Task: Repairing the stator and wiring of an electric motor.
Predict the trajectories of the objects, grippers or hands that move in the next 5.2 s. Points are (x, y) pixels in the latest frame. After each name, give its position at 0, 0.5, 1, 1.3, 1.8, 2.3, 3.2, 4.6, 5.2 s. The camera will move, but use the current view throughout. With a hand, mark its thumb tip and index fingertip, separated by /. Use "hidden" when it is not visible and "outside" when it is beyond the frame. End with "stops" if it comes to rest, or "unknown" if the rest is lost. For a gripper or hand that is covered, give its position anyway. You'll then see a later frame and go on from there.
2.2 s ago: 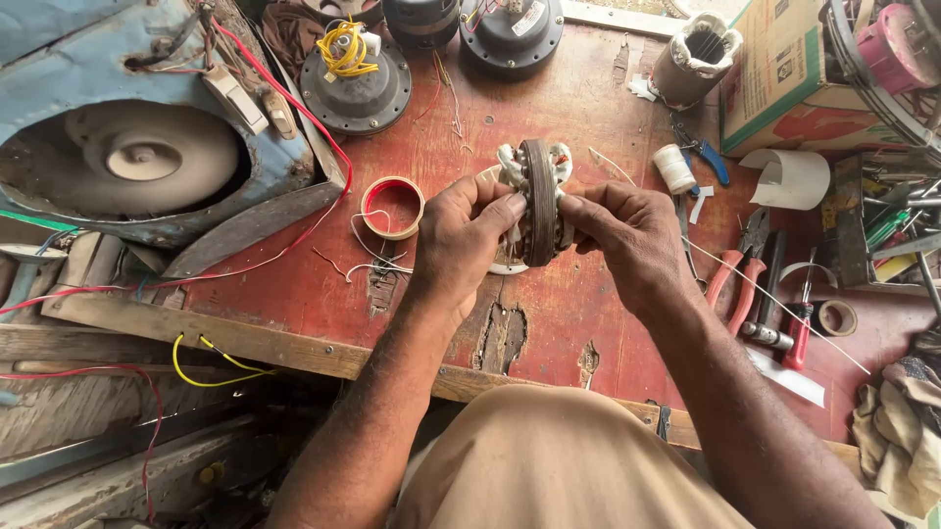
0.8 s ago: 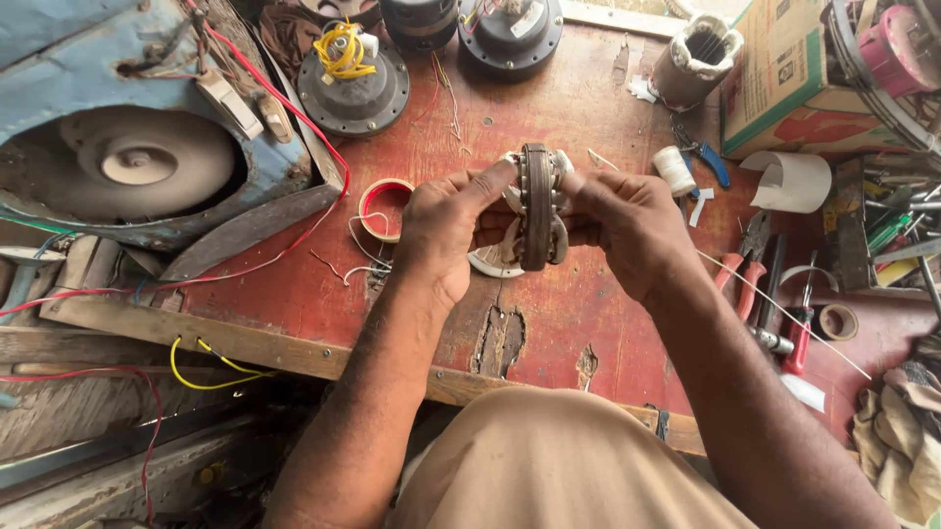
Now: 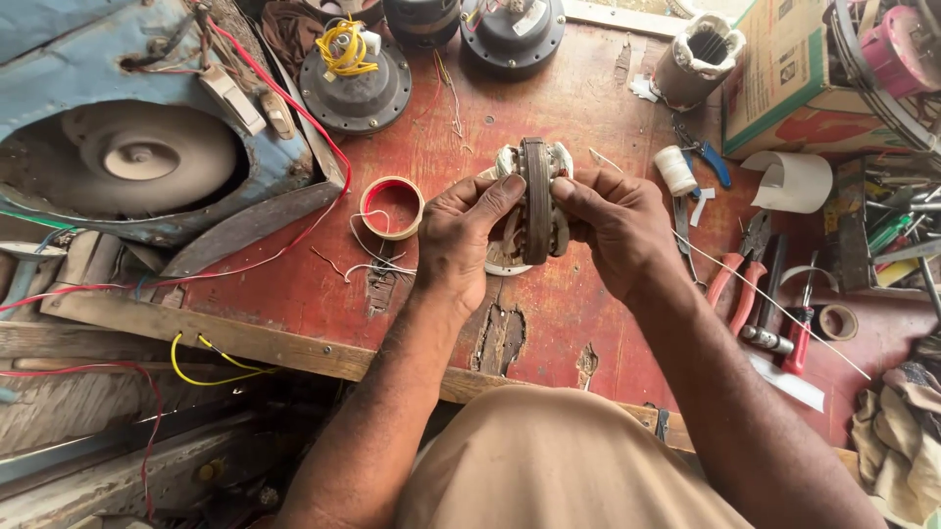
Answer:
length of white binding string: (379, 264) (379, 264) (432, 279) (377, 263) stops
left hand: (505, 179)/(512, 186) (481, 174)/(516, 181) (468, 172)/(470, 188) (459, 186)/(462, 194) (519, 179)/(526, 186) (519, 180)/(523, 179) (512, 185)/(521, 177) (504, 208)/(508, 207) (503, 210)/(511, 212)
right hand: (565, 185)/(556, 189) (582, 184)/(564, 188) (578, 186)/(564, 190) (576, 186)/(562, 190) (579, 186)/(565, 190) (575, 178)/(565, 192) (571, 193)/(562, 189) (554, 229)/(549, 220) (557, 233)/(555, 235)

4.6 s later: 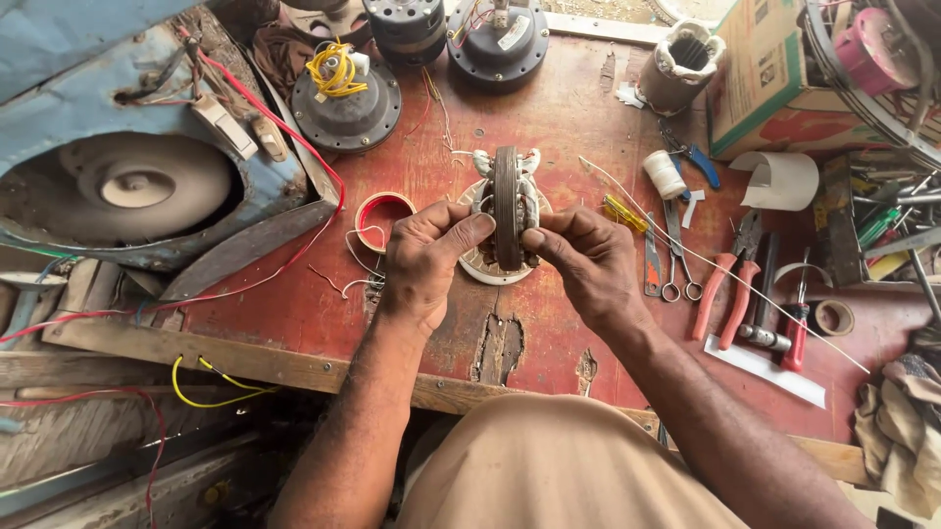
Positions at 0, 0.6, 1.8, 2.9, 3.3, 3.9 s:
motor stator with white-wrapped windings: (506, 207) (515, 216) (535, 238) (517, 255) (526, 236) (540, 216)
left hand: (484, 221)/(489, 220) (484, 222)/(493, 225) (510, 242)/(520, 245) (497, 265)/(508, 265) (504, 248)/(505, 252) (519, 241)/(524, 242)
right hand: (534, 239)/(531, 230) (538, 243)/(537, 245) (556, 252)/(547, 244) (546, 260)/(536, 259) (554, 247)/(545, 249) (566, 231)/(556, 232)

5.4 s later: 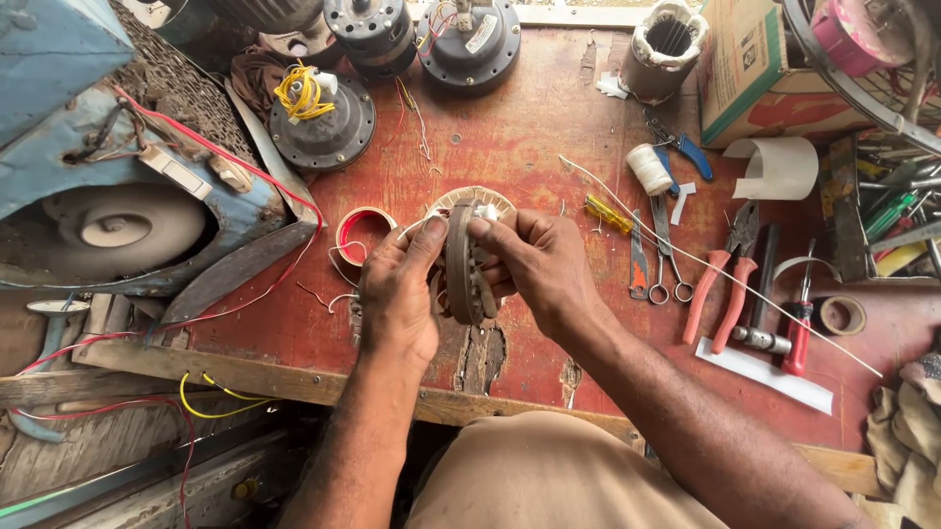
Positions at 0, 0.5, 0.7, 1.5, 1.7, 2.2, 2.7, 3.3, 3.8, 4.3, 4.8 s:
motor stator with white-wrapped windings: (465, 263) (470, 246) (468, 237) (493, 243) (491, 218) (477, 206) (484, 212) (496, 199) stops
left hand: (433, 224)/(447, 224) (432, 234)/(444, 233) (431, 244)/(434, 249) (419, 256)/(433, 257) (437, 281)/(436, 254) (471, 271)/(456, 244) (485, 289)/(471, 262) (366, 389)/(320, 342) (354, 518)/(297, 505) outside outside
right hand: (482, 221)/(488, 247) (484, 229)/(494, 255) (480, 243)/(483, 259) (484, 240)/(487, 262) (490, 248)/(477, 255) (511, 237)/(495, 254) (524, 242)/(512, 248) (341, 343)/(356, 289) (325, 486)/(309, 439) outside outside

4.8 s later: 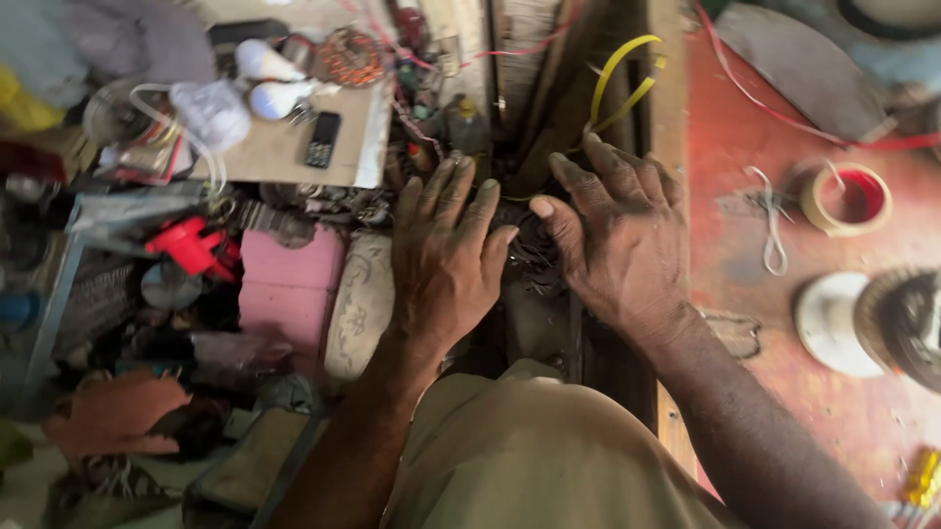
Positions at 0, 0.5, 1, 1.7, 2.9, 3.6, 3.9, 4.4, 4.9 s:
left hand: (514, 230)/(491, 182) (344, 270)/(308, 235) (282, 333)/(222, 308) (282, 299)/(213, 279) (304, 313)/(241, 299) (274, 268)/(198, 248) (277, 235)/(201, 205) (316, 186)/(240, 128) (423, 139)/(363, 69)
right hand: (536, 203)/(564, 156) (349, 253)/(351, 195) (310, 321)/(276, 252) (322, 306)/(288, 249) (348, 288)/(311, 235) (299, 269)/(260, 195) (306, 257)/(266, 181) (343, 210)/(308, 119) (437, 164)/(444, 71)

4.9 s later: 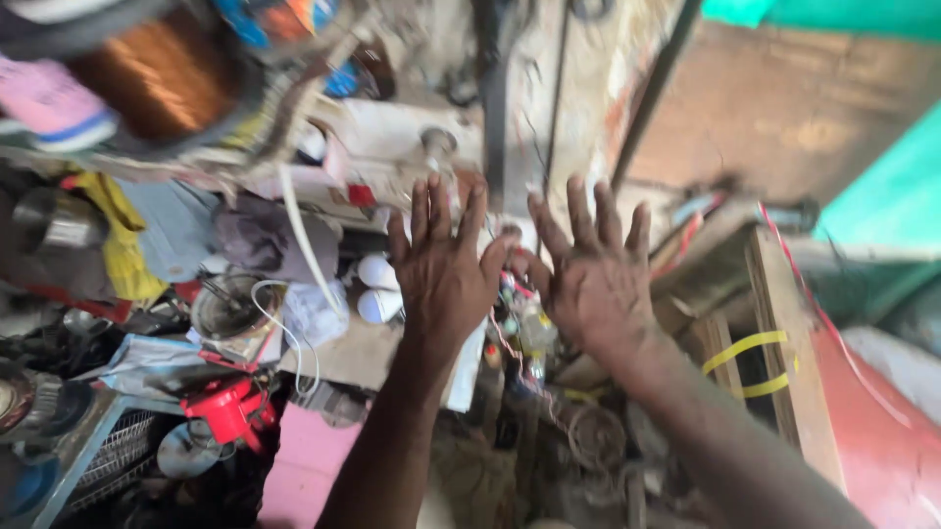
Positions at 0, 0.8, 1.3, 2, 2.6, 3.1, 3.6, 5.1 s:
length of white binding string: hidden (907, 516) (907, 516) (907, 516) (928, 350) (938, 339) outside outside
left hand: (507, 243)/(476, 188) (512, 359)/(485, 304) (597, 425)/(588, 361) (811, 412)/(835, 353) (847, 370)/(850, 360) (861, 368)/(863, 357) outside outside
right hand: (515, 263)/(533, 200) (535, 365)/(553, 304) (610, 439)/(639, 376) (807, 426)/(871, 396) (857, 391)/(891, 369) (869, 380)/(885, 388) outside outside

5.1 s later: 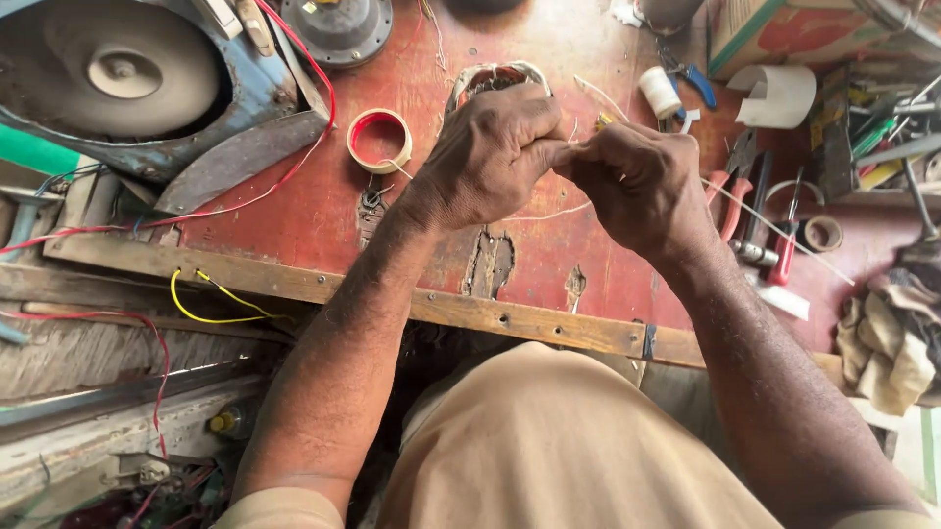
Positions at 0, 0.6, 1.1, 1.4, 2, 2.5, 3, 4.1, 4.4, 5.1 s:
motor stator with white-wrapped windings: (497, 103) (497, 103) (497, 103) (497, 103) (497, 103) (510, 117) (504, 147) (487, 126) (486, 125) (502, 124)
length of white binding string: (544, 215) (554, 194) (566, 184) (620, 148) (563, 179) (545, 179) stops
left hand: (575, 151)/(547, 148) (578, 132)/(545, 125) (555, 100)/(545, 128) (568, 138)/(554, 97) (460, 124)/(468, 101) (440, 121)/(448, 137) (472, 55)/(475, 70) (464, 84)/(457, 72) (459, 89)/(454, 61) (518, 185)/(504, 152)
right hand: (558, 166)/(573, 164) (585, 152)/(579, 154) (617, 147)/(626, 155) (767, 75)/(761, 96) (610, 71)/(601, 57) (536, 56)/(544, 103) (574, 163)/(549, 194) (498, 99)/(501, 83) (492, 94)/(495, 81) (552, 82)/(538, 108)

